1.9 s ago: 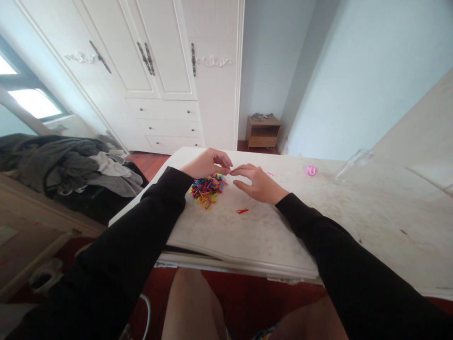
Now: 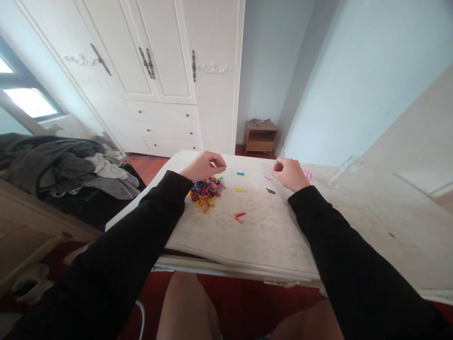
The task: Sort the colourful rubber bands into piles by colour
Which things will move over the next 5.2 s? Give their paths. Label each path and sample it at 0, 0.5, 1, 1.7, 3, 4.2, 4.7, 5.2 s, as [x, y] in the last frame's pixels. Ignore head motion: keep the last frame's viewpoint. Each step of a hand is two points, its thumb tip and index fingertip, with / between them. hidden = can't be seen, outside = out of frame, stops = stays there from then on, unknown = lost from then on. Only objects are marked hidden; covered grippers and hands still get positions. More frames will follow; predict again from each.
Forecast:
black rubber band: [273, 173] [266, 178] [269, 190] stops
left hand: [225, 169]/[224, 170] [223, 171]/[222, 172] [223, 172]/[222, 172] [221, 186]/[224, 185] [222, 177]/[224, 176] [225, 185]/[224, 184] [222, 189]/[224, 188] [221, 184]/[223, 185]
right hand: [274, 171]/[273, 172] [268, 177]/[267, 175] [273, 193]/[269, 192] [270, 187]/[267, 188] [270, 187]/[266, 189] [230, 234]/[271, 229] unknown

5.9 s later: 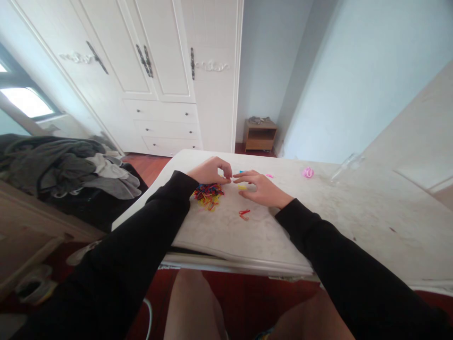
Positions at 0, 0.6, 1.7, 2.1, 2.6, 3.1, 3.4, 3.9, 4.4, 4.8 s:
pink rubber band: [233, 177] [263, 171] [269, 175] [272, 176] [272, 176] [272, 176] [272, 176] [272, 176] [272, 176] hidden
red rubber band: hidden [229, 178] [232, 175] [234, 176] [240, 187] [240, 210] [240, 211] stops
blue rubber band: hidden hidden [230, 180] [231, 182] [231, 183] [230, 182] [230, 182] [230, 182] [233, 182] [239, 173]
left hand: [229, 181]/[230, 181] [231, 179]/[230, 178] [234, 179]/[233, 173] [237, 179]/[237, 171] [237, 181]/[237, 170] [235, 181]/[235, 171] [235, 181]/[235, 172] [236, 182]/[235, 173] [236, 181]/[236, 171] [236, 175]/[234, 169]
right hand: [241, 192]/[232, 186] [265, 172]/[261, 173] [256, 177]/[254, 175] [241, 189]/[230, 181] [242, 188]/[244, 189] [245, 213]/[242, 209] [246, 212]/[246, 209] [249, 216]/[247, 214] [239, 194]/[234, 190] [242, 184]/[238, 179]

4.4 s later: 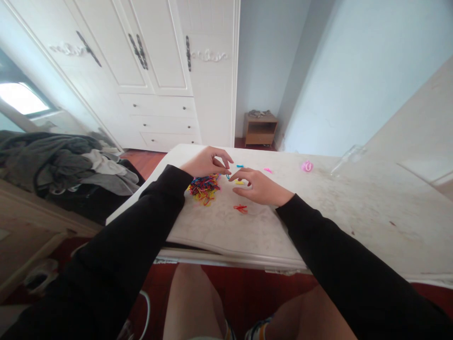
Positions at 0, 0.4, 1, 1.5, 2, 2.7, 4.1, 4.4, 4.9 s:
blue rubber band: [229, 177] [235, 168] [242, 167] stops
left hand: [232, 175]/[231, 166] [232, 169]/[230, 163] [223, 160]/[225, 159] [221, 169]/[224, 168] [219, 173]/[224, 171] [220, 173]/[224, 170] [229, 168]/[229, 163] stops
right hand: [234, 189]/[229, 184] [238, 179]/[234, 174] [246, 175]/[242, 168] [244, 174]/[242, 168] [244, 174]/[242, 169] [244, 174]/[243, 170] [235, 184]/[225, 171] stops

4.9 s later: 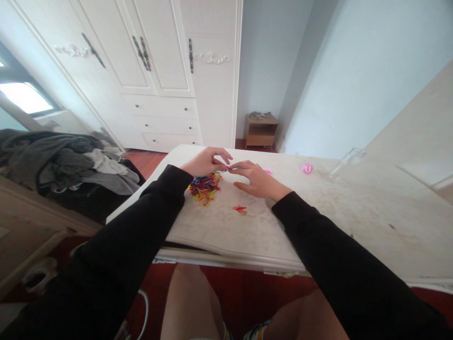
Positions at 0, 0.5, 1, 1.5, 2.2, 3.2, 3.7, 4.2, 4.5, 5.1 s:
pink rubber band: [229, 169] [228, 168] [225, 158] [227, 163] [229, 166] [267, 170] stops
left hand: [229, 169]/[230, 163] [228, 168]/[230, 162] [224, 159]/[224, 154] [227, 164]/[227, 159] [230, 165]/[229, 161] [231, 168]/[228, 163] stops
right hand: [235, 183]/[225, 174] [234, 183]/[225, 173] [241, 170]/[239, 167] [244, 173]/[241, 171] [232, 183]/[222, 170] [269, 171]/[269, 171] [268, 165]/[266, 166] [275, 174]/[276, 176] [273, 169]/[272, 172] [273, 170]/[271, 169]

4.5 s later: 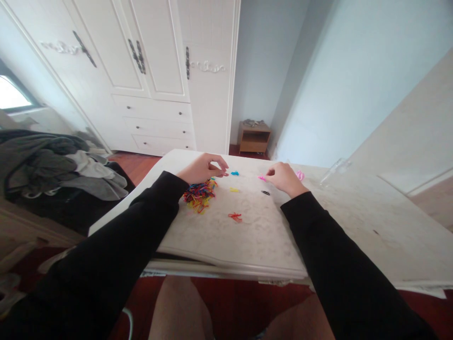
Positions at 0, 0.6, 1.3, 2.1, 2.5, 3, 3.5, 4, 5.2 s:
pink rubber band: [226, 175] [226, 175] [226, 174] [268, 171] [265, 177] [264, 178] [262, 179] hidden hidden
black rubber band: hidden hidden hidden hidden [213, 176] [220, 177] [222, 182] [262, 188] [263, 193]
left hand: [227, 174]/[225, 171] [228, 176]/[225, 172] [228, 176]/[228, 172] [209, 181]/[213, 182] [208, 178]/[215, 178] [221, 182]/[220, 178] [224, 184]/[222, 176] stops
right hand: [267, 176]/[266, 179] [267, 178]/[265, 177] [232, 190]/[221, 179] [267, 170]/[267, 175] [267, 174]/[267, 179] [238, 183]/[236, 186] [227, 191]/[220, 189] [266, 186]/[264, 181] [269, 194]/[262, 190]

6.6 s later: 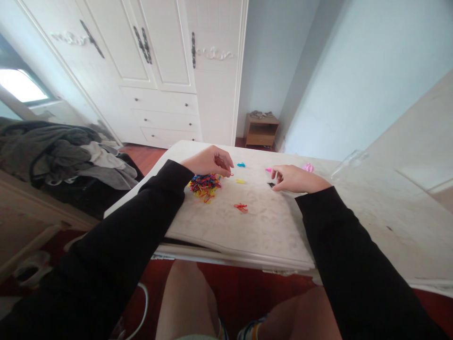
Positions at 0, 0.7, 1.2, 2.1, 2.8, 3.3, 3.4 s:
right hand: [276, 190]/[273, 181] [279, 186]/[275, 181] [244, 187]/[240, 184] [242, 187]/[231, 181] stops

